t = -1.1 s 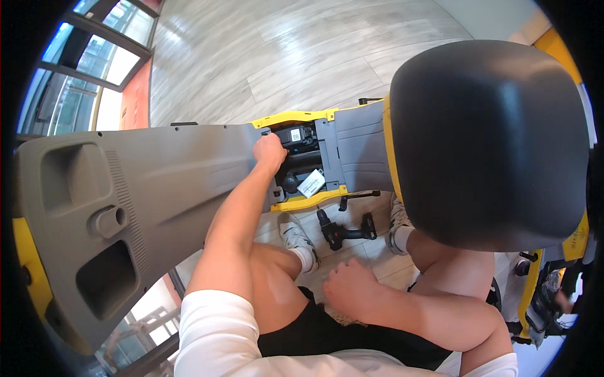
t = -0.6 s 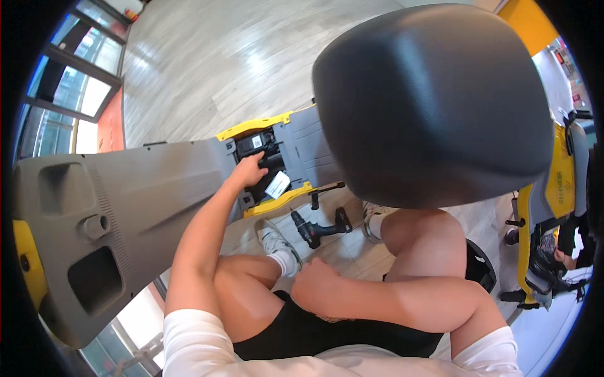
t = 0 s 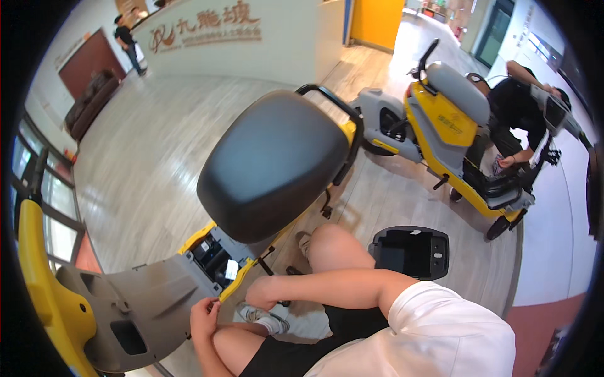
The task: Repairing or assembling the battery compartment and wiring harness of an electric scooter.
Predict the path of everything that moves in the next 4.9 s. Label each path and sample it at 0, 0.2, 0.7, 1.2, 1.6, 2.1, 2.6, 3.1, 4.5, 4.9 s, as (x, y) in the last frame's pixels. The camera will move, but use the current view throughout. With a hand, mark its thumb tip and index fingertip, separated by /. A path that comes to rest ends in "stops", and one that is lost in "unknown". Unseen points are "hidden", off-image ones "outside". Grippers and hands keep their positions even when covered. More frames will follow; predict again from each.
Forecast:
black plastic storage bin: (410, 253) (410, 253) (410, 253) (413, 254) (424, 257) (427, 264) stops
left hand: (220, 307)/(217, 302) (220, 310)/(218, 304) (212, 307)/(212, 302) (216, 304)/(213, 298) (213, 303)/(210, 303) (228, 335)/(221, 331) (257, 317)/(245, 308) (241, 276)/(233, 271) (216, 325)/(214, 322) outside
right hand: (271, 312)/(267, 304) (308, 300)/(310, 292) (445, 261)/(450, 264) (438, 259)/(440, 261) (454, 269)/(455, 269) (431, 196)/(439, 172) (355, 90)/(358, 76) (349, 102)/(354, 97) (365, 160)/(358, 145) (422, 173)/(421, 177)

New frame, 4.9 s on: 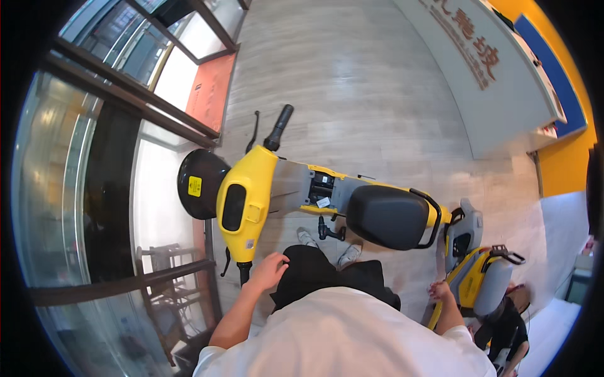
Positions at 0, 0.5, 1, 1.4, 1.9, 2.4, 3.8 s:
black helmet with yellow sticker: (201, 184) (201, 184) (201, 184) (201, 184) (216, 181) (209, 183) (193, 187)
left hand: (287, 266)/(287, 262) (254, 294)/(253, 291) (224, 259)/(224, 256) (198, 223)/(195, 217) (211, 181)/(205, 176) (201, 185)/(201, 181) (189, 199)/(191, 194)
right hand: (431, 285)/(429, 286) (419, 246)/(418, 248) (302, 226)/(311, 211) (277, 231)/(290, 216) (271, 234)/(284, 222) (261, 238)/(275, 225) (252, 236)/(268, 222)

